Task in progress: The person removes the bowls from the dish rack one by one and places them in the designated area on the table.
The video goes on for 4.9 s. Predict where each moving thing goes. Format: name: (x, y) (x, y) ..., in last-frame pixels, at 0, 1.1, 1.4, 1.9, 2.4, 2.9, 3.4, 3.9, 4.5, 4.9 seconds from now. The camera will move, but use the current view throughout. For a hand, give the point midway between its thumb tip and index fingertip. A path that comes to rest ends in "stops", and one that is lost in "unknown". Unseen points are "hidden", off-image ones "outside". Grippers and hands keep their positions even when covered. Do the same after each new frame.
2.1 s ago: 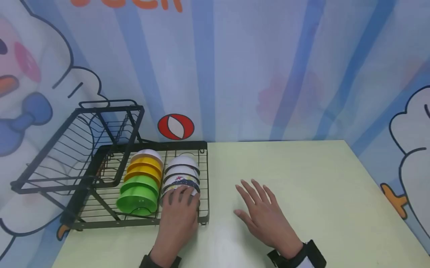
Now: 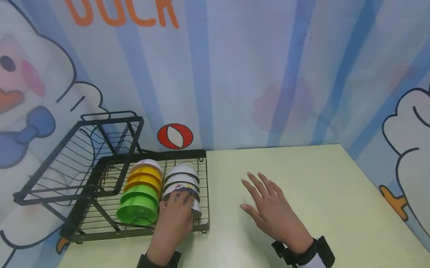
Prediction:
left hand: (193, 201) (192, 202) (192, 202) (193, 202) (193, 202) (195, 202) (195, 206) (194, 205) (192, 209) (191, 203)

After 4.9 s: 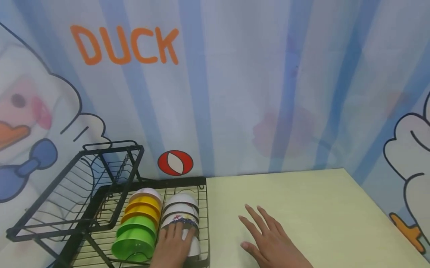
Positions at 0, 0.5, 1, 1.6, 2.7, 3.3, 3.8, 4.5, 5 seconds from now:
plain white bowl: (182, 243) (182, 244) (179, 239) (179, 241) (193, 244) (203, 247) (211, 250) (214, 251) (217, 252)
left hand: (191, 232) (187, 234) (181, 228) (181, 231) (190, 231) (196, 235) (202, 236) (205, 238) (208, 234)
right hand: (238, 222) (235, 224) (233, 225) (232, 227) (221, 234) (215, 239) (220, 238) (221, 236) (226, 235)

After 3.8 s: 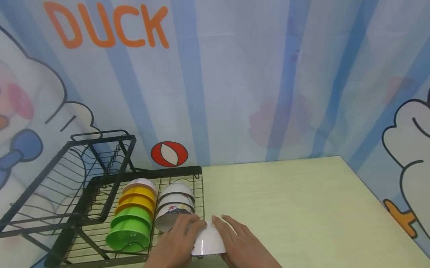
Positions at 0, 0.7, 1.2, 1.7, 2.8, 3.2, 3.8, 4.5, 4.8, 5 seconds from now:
plain white bowl: (207, 240) (209, 242) (213, 243) (216, 236) (230, 208) (231, 205) (231, 203) (231, 200) stops
left hand: (198, 227) (201, 229) (204, 225) (203, 215) (183, 212) stops
right hand: (216, 228) (217, 226) (222, 226) (227, 210) (241, 200) (241, 200) (239, 198) (242, 193) (245, 190) (244, 187)

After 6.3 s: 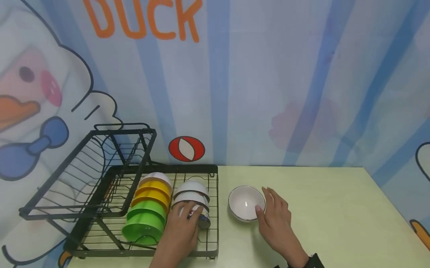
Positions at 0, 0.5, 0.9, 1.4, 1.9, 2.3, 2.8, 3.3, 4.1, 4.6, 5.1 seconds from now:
left hand: (200, 209) (201, 211) (201, 211) (200, 212) (199, 215) (198, 218) (198, 219) (198, 218) (198, 221) (194, 209) (193, 207)
right hand: (255, 192) (252, 194) (251, 195) (250, 195) (249, 196) (249, 197) stops

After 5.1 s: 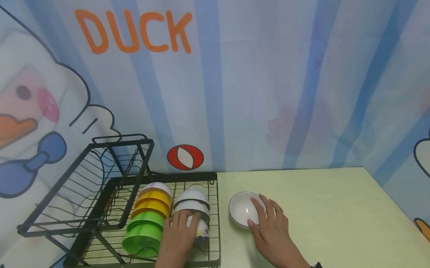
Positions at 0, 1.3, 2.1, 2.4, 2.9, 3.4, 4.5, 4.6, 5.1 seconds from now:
white floral bowl with blue rim: (190, 228) (190, 227) (191, 229) (192, 228) (195, 228) (198, 230) stops

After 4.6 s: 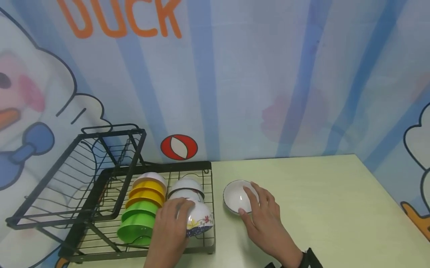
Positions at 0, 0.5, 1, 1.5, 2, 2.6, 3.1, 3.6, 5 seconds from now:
white floral bowl with blue rim: (194, 218) (194, 217) (195, 215) (202, 212) (208, 211) (215, 208) (216, 205) (217, 204) (230, 214)
left hand: (190, 210) (191, 210) (191, 209) (198, 207) (204, 205) (211, 201) (213, 198) (213, 197) (224, 203)

